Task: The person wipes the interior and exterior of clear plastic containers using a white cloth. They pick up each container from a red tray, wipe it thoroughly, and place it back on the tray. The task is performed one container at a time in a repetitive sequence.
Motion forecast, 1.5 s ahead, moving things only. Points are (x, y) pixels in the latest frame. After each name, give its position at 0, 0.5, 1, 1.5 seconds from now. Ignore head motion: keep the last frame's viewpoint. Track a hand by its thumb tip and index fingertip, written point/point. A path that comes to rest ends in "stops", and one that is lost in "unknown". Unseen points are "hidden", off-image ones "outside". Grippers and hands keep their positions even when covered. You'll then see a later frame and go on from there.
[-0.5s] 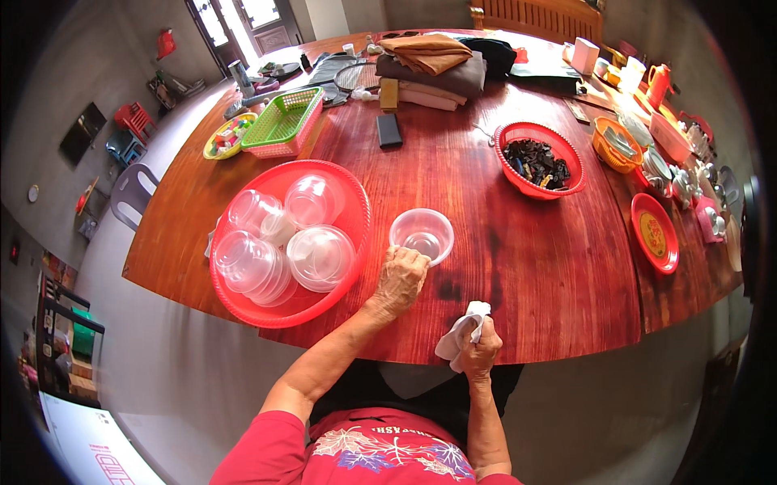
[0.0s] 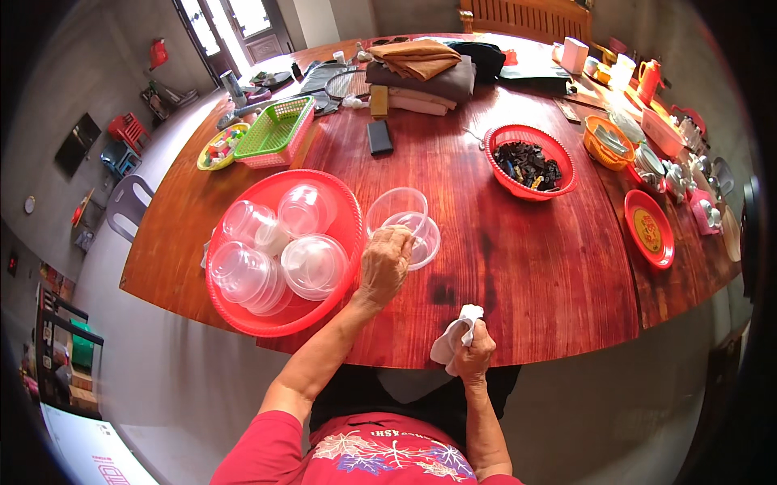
clear plastic container: (397, 216) (434, 298) (429, 319) (421, 320)
white cloth: (455, 338) (489, 318) (446, 300) (430, 331)
left hand: (413, 241)/(408, 237) (426, 319)/(425, 316) (438, 345)/(447, 330) (432, 354)/(437, 324)
right hand: (463, 327)/(468, 322) (488, 316)/(493, 305) (444, 300)/(443, 288) (424, 340)/(437, 314)

